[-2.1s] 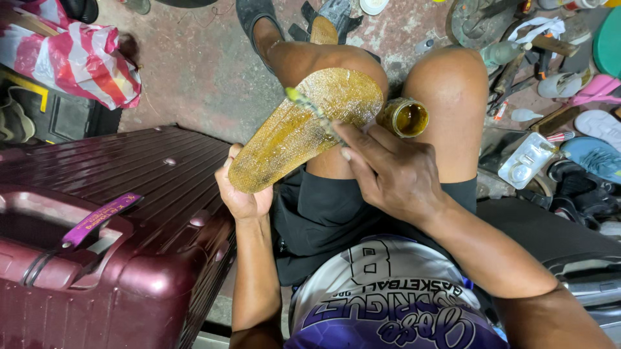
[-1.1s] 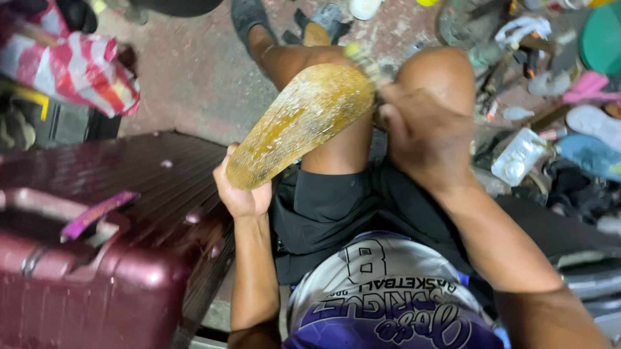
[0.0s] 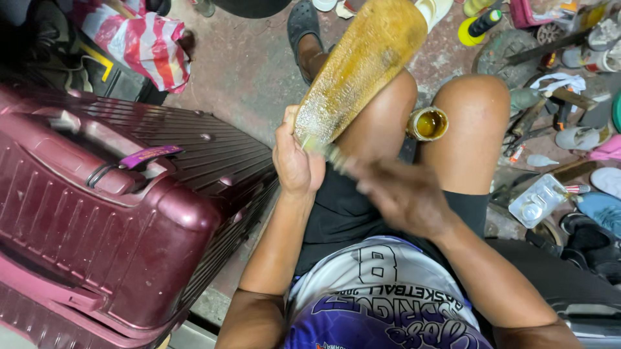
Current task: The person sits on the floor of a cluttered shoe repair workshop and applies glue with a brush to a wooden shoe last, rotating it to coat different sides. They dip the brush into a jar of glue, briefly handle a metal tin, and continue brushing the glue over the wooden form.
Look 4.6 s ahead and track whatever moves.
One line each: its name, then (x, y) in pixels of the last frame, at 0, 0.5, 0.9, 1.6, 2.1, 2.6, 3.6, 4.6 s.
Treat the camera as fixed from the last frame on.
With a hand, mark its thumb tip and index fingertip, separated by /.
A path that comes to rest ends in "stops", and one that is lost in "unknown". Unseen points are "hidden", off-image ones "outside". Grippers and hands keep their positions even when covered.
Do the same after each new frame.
glue-coated tan sole form: (360, 70) (366, 61) (362, 65) (342, 64) (387, 59) (417, 46) (360, 45) outside
glue-crusted brush: (337, 158) (387, 137) (352, 172) (445, 131) (421, 136) (393, 142) (568, 101) outside
small glass glue jar: (428, 124) (428, 124) (428, 124) (428, 124) (428, 124) (428, 124) (428, 124) (568, 94)
left hand: (285, 115)/(303, 110) (285, 113)/(309, 95) (288, 114)/(309, 100) (273, 119)/(291, 102) (294, 104)/(311, 105) (322, 101)/(341, 95) (298, 102)/(317, 92) (282, 54)/(307, 51)
right hand: (372, 183)/(359, 161) (405, 163)/(400, 146) (393, 190)/(383, 166) (455, 141)/(456, 136) outside (428, 174)/(423, 146) (572, 142)/(526, 142) (557, 117)/outside

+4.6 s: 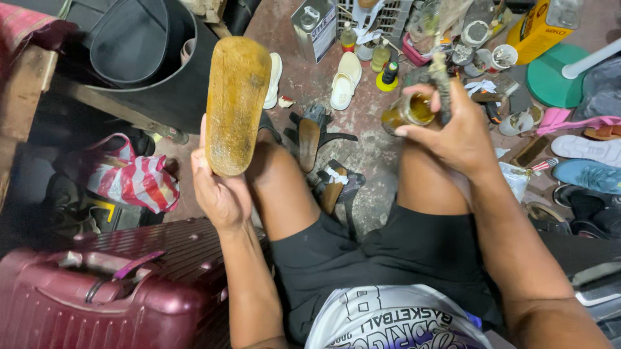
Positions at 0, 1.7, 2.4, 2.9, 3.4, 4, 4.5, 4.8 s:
plain brown sole form: (309, 142) (309, 142) (309, 142) (309, 142) (309, 142) (310, 135) (315, 132) (324, 102)
glue-crusted brush: (441, 76) (482, 38) (472, 91) (442, 108) (462, 91) (486, 70) (471, 56) (458, 70)
small glass glue jar: (409, 112) (448, 87) (436, 103) (414, 116) (434, 114) (458, 100) (448, 95) (435, 107)
left hand: (199, 160)/(215, 153) (333, 91)/(341, 88) unknown
right hand: (396, 132)/(437, 105) (440, 87)/(476, 65) (432, 117)/(462, 92) (411, 135)/(443, 115) (431, 133)/(457, 112) (443, 112)/(468, 82) (432, 104)/(461, 77) (429, 124)/(448, 87)

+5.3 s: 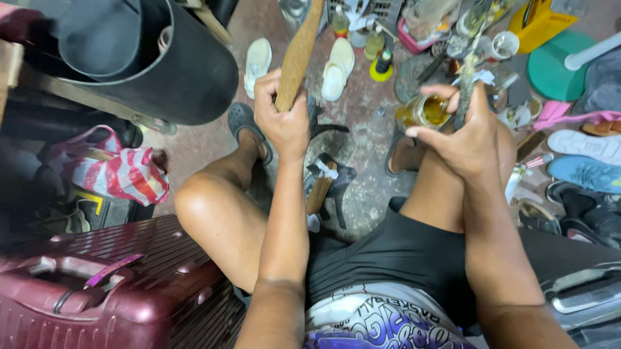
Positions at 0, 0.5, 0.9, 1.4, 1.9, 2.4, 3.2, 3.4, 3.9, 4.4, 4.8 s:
plain brown sole form: (300, 52) (265, 72) (212, 111) (329, 126) (334, 120) (341, 119) stops
glue-crusted brush: (467, 80) (438, 107) (414, 108) (473, 106) (447, 83) (386, 81) (317, 106) (241, 106) (222, 98) (217, 98) (227, 93)
small glass glue jar: (425, 111) (417, 129) (389, 141) (430, 126) (413, 122) (365, 135) (355, 170) (302, 147) (278, 131) (278, 132) (286, 127)
left hand: (299, 90)/(286, 89) (286, 141)/(259, 143) (238, 192)/(214, 194) (305, 132)/(314, 133) (328, 129)/(331, 127) (373, 160)/(360, 111) (372, 194)/(366, 147) (336, 168)/(309, 126) (303, 140)/(272, 108) (304, 140)/(275, 110) (312, 137)/(284, 107)
right hand: (411, 132)/(457, 106) (400, 159)/(433, 117) (378, 171)/(418, 138) (410, 145)/(457, 128) (391, 136)/(437, 107) (366, 147)/(389, 109) (381, 126)/(351, 107) (464, 116)/(453, 93) (456, 177)/(464, 186) (476, 174)/(524, 210) (502, 165)/(537, 184)

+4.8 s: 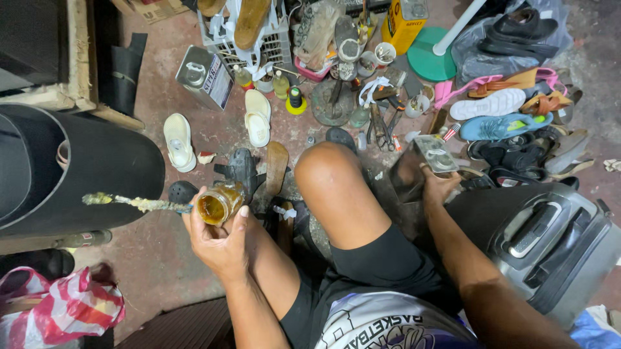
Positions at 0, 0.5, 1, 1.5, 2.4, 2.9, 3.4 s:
glue-crusted brush: (141, 204) (204, 194) (236, 197) (231, 201) (183, 197) (198, 191) (195, 194)
small glass glue jar: (219, 204) (272, 208) (282, 215) (280, 219) stops
plain silver rectangular tin: (427, 163) (406, 132) (401, 167) (377, 170) (347, 177) (324, 166) hidden
small whitish tin plug: hidden (397, 86) (397, 86) (397, 86) (234, 172) (256, 147) (258, 135)
left hand: (245, 207)/(207, 191) (284, 226)/(249, 203) (289, 232)/(259, 212) (299, 234)/(251, 207) (217, 202)/(224, 196) (227, 192)/(234, 193) (222, 197)/(225, 188)
right hand: (421, 155)/(454, 159) (405, 152)/(435, 125) (422, 211)/(422, 127) (398, 204)/(384, 126) (366, 226)/(325, 135) (338, 211)/(255, 147) unknown

